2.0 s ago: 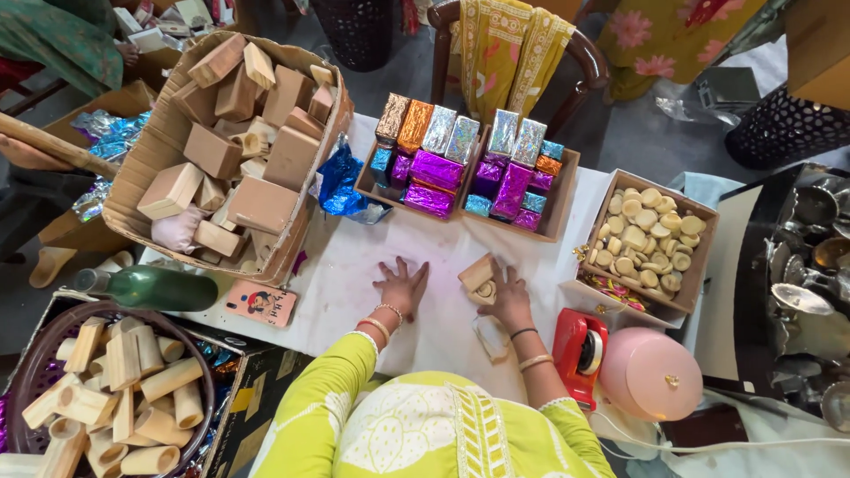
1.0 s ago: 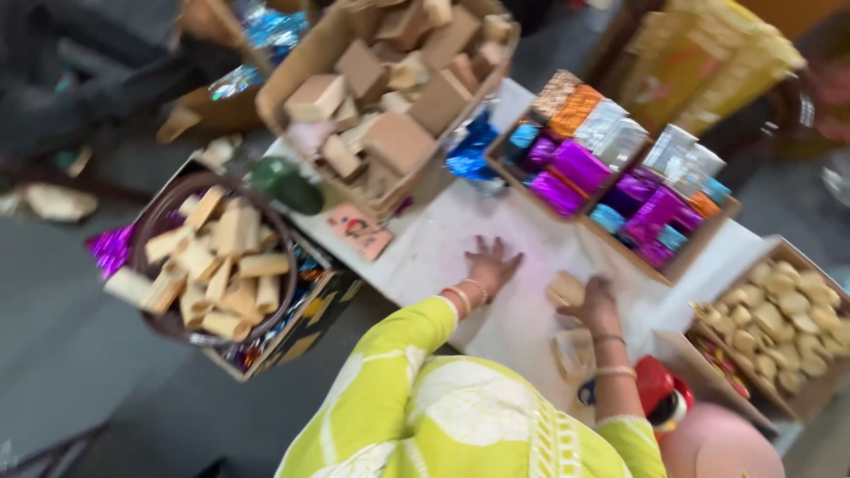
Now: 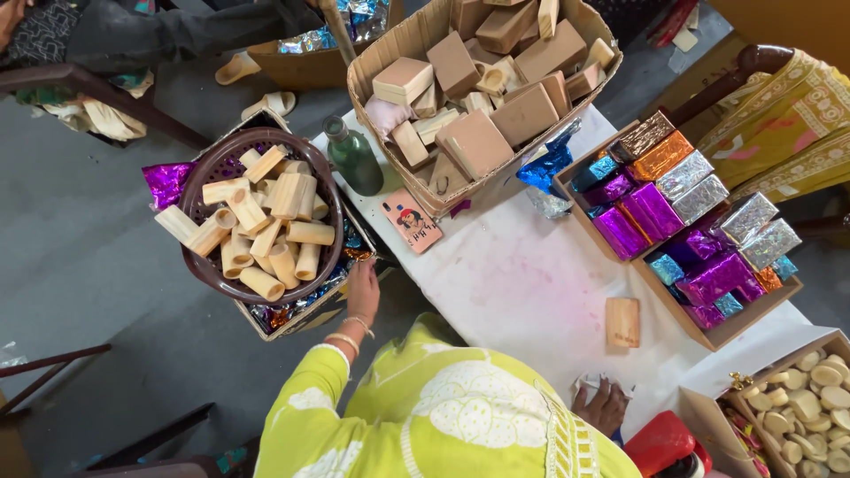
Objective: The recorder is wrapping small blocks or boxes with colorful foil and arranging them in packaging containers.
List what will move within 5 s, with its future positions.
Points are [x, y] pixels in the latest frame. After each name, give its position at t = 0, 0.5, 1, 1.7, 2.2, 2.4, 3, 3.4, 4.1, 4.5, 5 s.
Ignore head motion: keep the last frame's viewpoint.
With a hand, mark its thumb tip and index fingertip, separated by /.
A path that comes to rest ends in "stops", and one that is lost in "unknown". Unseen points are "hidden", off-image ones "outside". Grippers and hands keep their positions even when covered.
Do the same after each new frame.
orange and silver foil sheet: hidden hidden hidden [320, 259] [326, 251] [322, 241] [460, 242] [513, 300] [541, 300] [535, 325] [544, 341]
left hand: [377, 271]/[377, 262] [362, 263]/[366, 254] [356, 262]/[356, 257] [288, 251]/[292, 245] [300, 243]/[298, 238] [297, 227]/[296, 220] [493, 278]/[512, 276] [533, 342]/[543, 344] [519, 361]/[534, 350] [533, 328]/[560, 323] [552, 327]/[558, 313]
right hand: [586, 386]/[607, 377] [582, 395]/[603, 385] [586, 396]/[607, 386] [589, 391]/[609, 382] [588, 392]/[609, 383] [589, 394]/[609, 384] [578, 391]/[598, 381] [566, 363]/[571, 353] [540, 346]/[544, 332] [545, 344]/[539, 339] [565, 343]/[566, 337]

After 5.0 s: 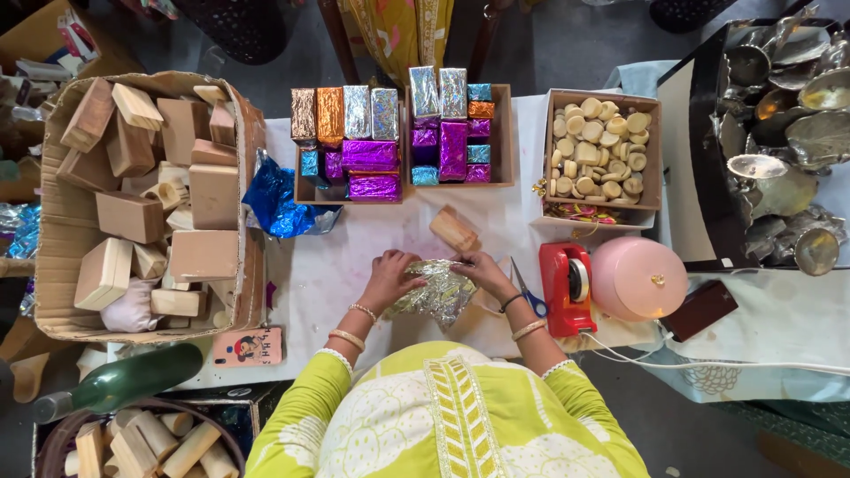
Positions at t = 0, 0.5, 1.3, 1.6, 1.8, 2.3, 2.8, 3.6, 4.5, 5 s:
small wooden block: [454, 230] [454, 230] [454, 230] [454, 230] [454, 230] [454, 230] [454, 230] [450, 227] [461, 243] [475, 258]
orange and silver foil sheet: [433, 289] [422, 276] [422, 273] [424, 277] [423, 277] [428, 278] [421, 270] [428, 271] [424, 265] [424, 265]
left hand: [422, 279]/[416, 264] [389, 264]/[391, 256] [417, 312]/[425, 274] [413, 314]/[416, 284] [412, 315]/[415, 286] [416, 298]/[416, 266] [416, 302]/[423, 265] [418, 304]/[430, 259] [419, 299]/[430, 260] [420, 295]/[431, 257]
right hand: [450, 271]/[449, 265] [461, 252]/[462, 251] [453, 282]/[463, 257] [465, 281]/[467, 259] [468, 275]/[469, 256] [472, 281]/[478, 264] [445, 287]/[446, 283] [457, 243]/[469, 217] [465, 265]/[476, 231] [471, 273]/[485, 256]

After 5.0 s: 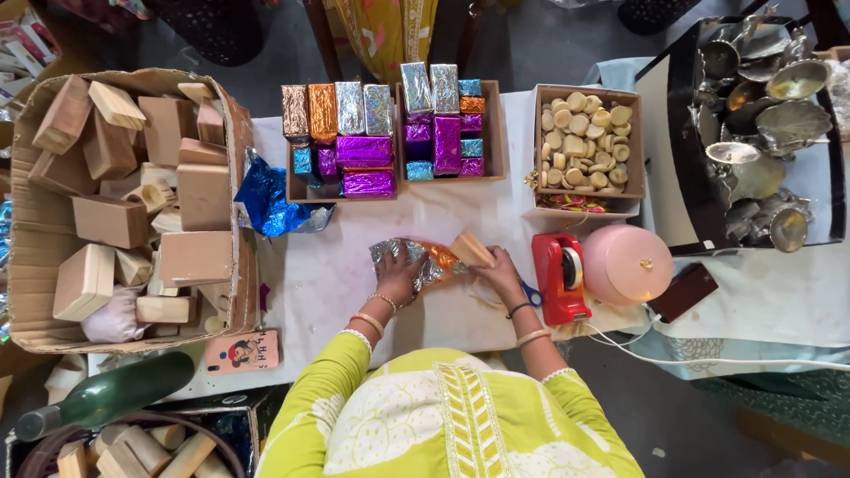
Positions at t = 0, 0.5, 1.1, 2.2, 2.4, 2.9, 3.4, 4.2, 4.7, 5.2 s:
small wooden block: [473, 252] [411, 245] [455, 253] [420, 247] [422, 247] [410, 253] [408, 257] [408, 250] [408, 253] [416, 257]
orange and silver foil sheet: [421, 262] [432, 260] [422, 270] [414, 250] [410, 245] [410, 258] [410, 255] [409, 250] [408, 249] [408, 258]
left hand: [419, 292]/[428, 254] [419, 291]/[415, 252] [406, 255]/[423, 232] [393, 268]/[397, 253] [410, 285]/[422, 274] [412, 301]/[423, 288] [400, 310]/[411, 298] [400, 317]/[420, 298] [405, 308]/[416, 292] [396, 250]/[376, 214]
right hand: [468, 268]/[481, 251] [415, 257]/[420, 243] [447, 266]/[461, 253] [427, 264]/[430, 240] [432, 261]/[431, 239] [430, 266]/[420, 248] [420, 268]/[419, 240] [420, 265]/[420, 238] [421, 257]/[428, 231] [438, 239]/[440, 228]

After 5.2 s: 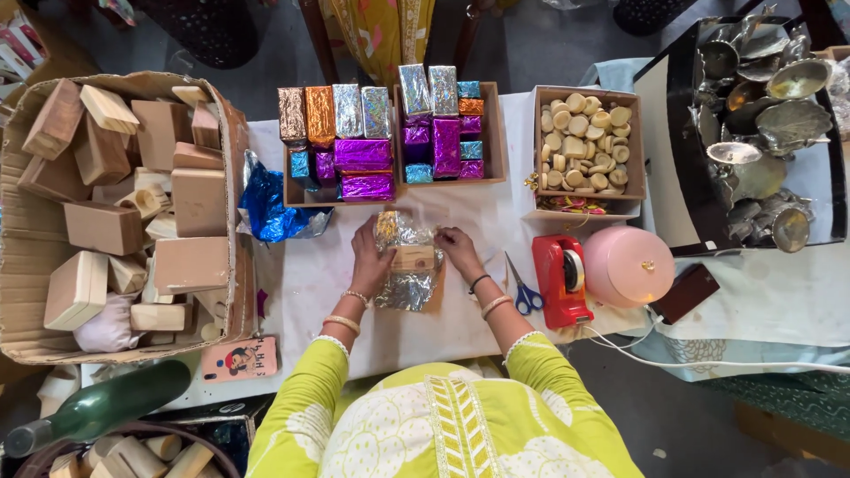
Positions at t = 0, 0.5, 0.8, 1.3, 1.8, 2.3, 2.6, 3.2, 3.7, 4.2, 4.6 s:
orange and silver foil sheet: [406, 260] [410, 271] [409, 271] [410, 265] [412, 263] [413, 255] [412, 249] [414, 248] [416, 249] [423, 250] [426, 251]
left hand: [394, 252]/[374, 216] [396, 271]/[411, 246] [395, 272]/[406, 260] [396, 273]/[405, 262] [397, 272]/[407, 259] [411, 283]/[406, 255] [410, 290]/[407, 262] [396, 248]/[392, 243] [394, 252]/[396, 241] [413, 256]/[417, 240] [420, 255]/[418, 240]
right hand: [436, 240]/[438, 229] [441, 262]/[438, 253] [442, 269]/[441, 262] [431, 275]/[428, 262] [425, 302]/[425, 276] [434, 284]/[426, 275] [433, 261]/[431, 256] [432, 243]/[438, 239] [431, 242]/[437, 235] [437, 241]/[440, 235] [442, 243]/[433, 240]

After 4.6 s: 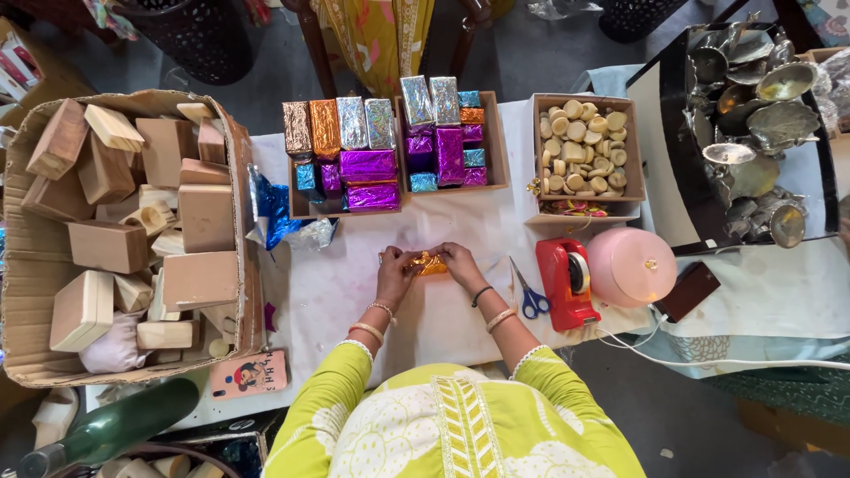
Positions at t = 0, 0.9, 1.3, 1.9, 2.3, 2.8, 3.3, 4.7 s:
orange and silver foil sheet: [426, 263] [426, 263] [431, 262] [426, 263] [422, 264] [423, 264] [424, 263] [408, 268]
left hand: [421, 267]/[419, 253] [422, 262]/[413, 260] [422, 262]/[412, 262] [423, 261]/[414, 259] [422, 261]/[414, 260] [420, 260]/[411, 258] [421, 260]/[411, 257] [393, 266]/[389, 259]
right hand: [441, 254]/[433, 251] [436, 260]/[440, 256] [445, 253]/[451, 255] [430, 254]/[429, 250] [429, 269]/[433, 262] [436, 261]/[433, 253] [435, 259]/[433, 254] [426, 262]/[421, 260]

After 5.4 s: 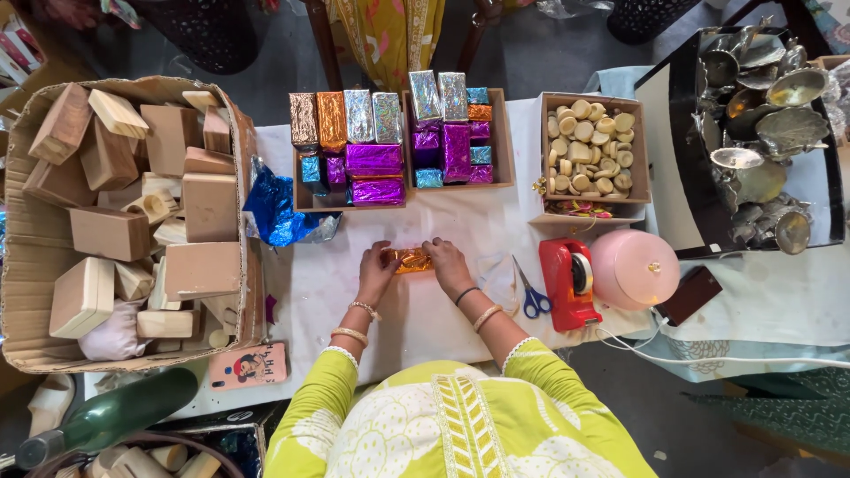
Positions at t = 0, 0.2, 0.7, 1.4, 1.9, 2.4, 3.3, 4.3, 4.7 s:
left hand: [399, 260]/[389, 244] [397, 259]/[392, 250] [396, 258]/[398, 249] [399, 254]/[395, 251] [396, 254]/[390, 255] [389, 255]/[386, 246] [417, 284]/[419, 257] stops
right hand: [432, 254]/[426, 251] [432, 253]/[426, 250] [432, 252]/[425, 249] [433, 253]/[425, 249] [434, 254]/[422, 248] [432, 253]/[424, 252] [459, 245]/[461, 234] [598, 327]/[614, 318] [586, 309]/[589, 307]

